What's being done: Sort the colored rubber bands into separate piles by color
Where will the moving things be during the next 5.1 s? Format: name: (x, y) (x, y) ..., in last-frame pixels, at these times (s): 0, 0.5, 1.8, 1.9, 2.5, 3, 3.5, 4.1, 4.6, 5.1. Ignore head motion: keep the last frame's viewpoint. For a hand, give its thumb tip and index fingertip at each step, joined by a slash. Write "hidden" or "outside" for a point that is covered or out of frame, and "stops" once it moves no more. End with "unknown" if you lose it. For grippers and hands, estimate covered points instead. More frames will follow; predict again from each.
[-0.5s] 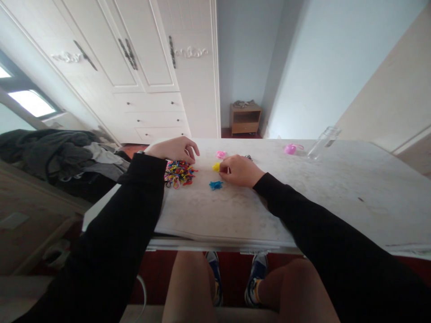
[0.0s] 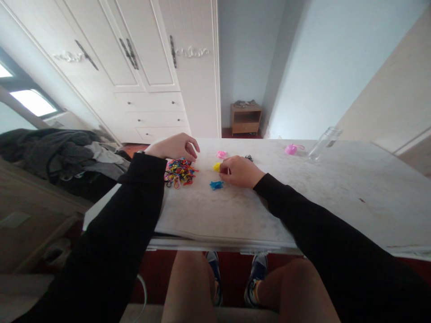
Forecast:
red rubber band: hidden (198, 156) (197, 157) (202, 157) (209, 159) (237, 159) (246, 173) hidden hidden hidden
left hand: (193, 162)/(197, 156) (199, 156)/(200, 150) (201, 153)/(203, 148) (205, 153)/(206, 147) (213, 155)/(212, 148) (215, 155)/(213, 148) (217, 158)/(214, 151) (222, 162)/(219, 154) (224, 158)/(222, 154) (226, 158)/(224, 154)
right hand: (223, 174)/(222, 177) (222, 173)/(222, 175) (222, 170)/(221, 172) (222, 168)/(220, 171) (215, 175)/(207, 170) (242, 161)/(239, 162) (248, 173)/(247, 174) (233, 169)/(231, 167) (223, 178)/(214, 169) (226, 165)/(223, 166)

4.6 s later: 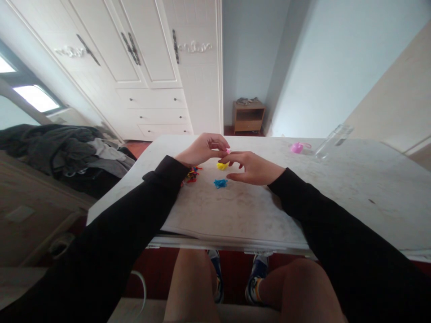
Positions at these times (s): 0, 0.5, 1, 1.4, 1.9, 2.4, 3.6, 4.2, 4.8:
red rubber band: hidden hidden (228, 157) (229, 156) (229, 157) (226, 157) (252, 170) (252, 170) hidden
right hand: (227, 177)/(218, 167) (231, 163)/(227, 165) (232, 160)/(230, 163) (234, 158)/(231, 160) (230, 158)/(233, 161) (228, 159)/(227, 160) (253, 162)/(250, 150) (251, 158)/(249, 154) (233, 158)/(230, 154)

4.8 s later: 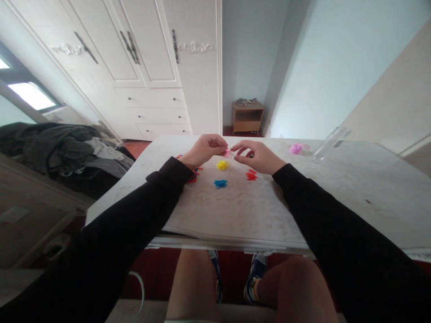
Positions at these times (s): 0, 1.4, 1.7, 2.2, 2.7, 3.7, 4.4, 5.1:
red rubber band: (227, 149) (241, 155) (246, 164) hidden hidden hidden hidden hidden
left hand: (229, 151)/(225, 148) (215, 147)/(218, 145) (215, 148)/(218, 145) (214, 148)/(218, 146) (212, 145)/(216, 143) (171, 169)/(174, 166) (184, 178)/(186, 175) (188, 176)/(192, 174)
right hand: (234, 158)/(230, 155) (242, 155)/(242, 156) (250, 166)/(248, 165) (251, 166)/(252, 168) (248, 155)/(246, 158) (247, 162)/(248, 169) (249, 165)/(246, 168) (257, 164)/(255, 168)

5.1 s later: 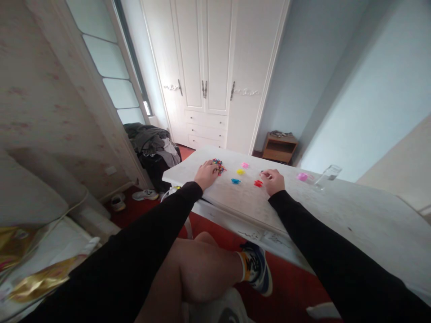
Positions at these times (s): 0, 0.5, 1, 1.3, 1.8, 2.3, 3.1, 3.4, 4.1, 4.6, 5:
pink rubber band: hidden hidden (234, 167) (243, 168) (246, 168) (242, 166) hidden hidden hidden hidden hidden
black rubber band: hidden hidden hidden hidden (234, 170) (232, 170) (234, 174) (235, 175) (268, 162) (265, 172) hidden
yellow rubber band: hidden hidden hidden hidden hidden hidden hidden (233, 174) (234, 174) (232, 172) (241, 166)
left hand: (217, 171)/(220, 171) (219, 168)/(221, 169) (232, 167)/(232, 170) (243, 168)/(242, 172) (232, 170)/(233, 172) (232, 171)/(232, 173) (233, 177)/(234, 177) (233, 177)/(234, 175) (232, 178)/(234, 175) (232, 173)/(232, 175) (241, 166)/(241, 167)
right hand: (262, 175)/(261, 177) (253, 171)/(252, 175) (239, 170)/(238, 171) (245, 169)/(244, 171) (246, 170)/(244, 172) (243, 168)/(242, 172) (235, 173)/(233, 176) (235, 175)/(233, 177) (268, 164)/(268, 164) (267, 171)/(268, 171) (268, 166)/(269, 170)

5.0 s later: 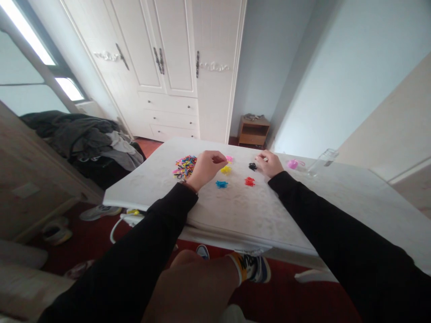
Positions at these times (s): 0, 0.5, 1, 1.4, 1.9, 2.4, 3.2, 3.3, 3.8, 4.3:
pink rubber band: hidden hidden hidden hidden hidden hidden (221, 172) (226, 174) (232, 170) (239, 158)
left hand: (227, 163)/(226, 165) (225, 167)/(225, 166) (191, 161)/(193, 163) (190, 167)/(193, 169) (187, 162)/(191, 165) (188, 160)/(191, 162) (220, 175)/(222, 174) (223, 177)/(224, 175) (226, 177)/(226, 174) (217, 170)/(218, 169)
right hand: (257, 158)/(258, 162) (257, 157)/(256, 162) (257, 157)/(256, 162) (256, 157)/(255, 163) (255, 158)/(254, 163) (255, 159)/(254, 163) (231, 173)/(231, 172) (229, 175)/(228, 174) (234, 170)/(233, 174) (239, 159)/(240, 161)

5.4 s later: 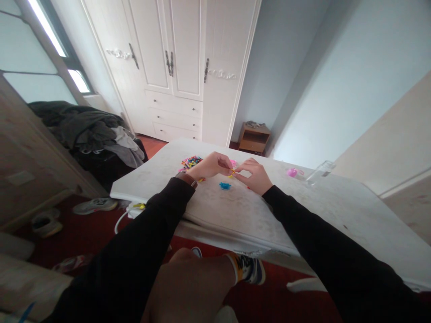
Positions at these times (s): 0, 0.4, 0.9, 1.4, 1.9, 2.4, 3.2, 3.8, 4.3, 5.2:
red rubber band: (232, 171) (237, 171) (254, 182) hidden hidden hidden hidden hidden hidden hidden
small bunch of colored rubber bands: hidden hidden hidden hidden hidden hidden hidden (195, 161) (202, 159) (231, 173)
left hand: (234, 176)/(231, 172) (234, 176)/(232, 172) (231, 174)/(232, 171) (227, 169)/(227, 167) (228, 168)/(231, 170) (229, 171)/(233, 172) (192, 161)/(196, 163) (191, 161)/(194, 163) (196, 156)/(201, 158) (229, 174)/(233, 172)
right hand: (233, 172)/(236, 175) (238, 170)/(239, 175) (256, 180)/(258, 182) (255, 179)/(252, 179) (255, 178)/(251, 179) (254, 179)/(251, 179) (254, 180)/(250, 181) (254, 181)/(250, 182) (253, 182)/(249, 182) (243, 180)/(241, 177)

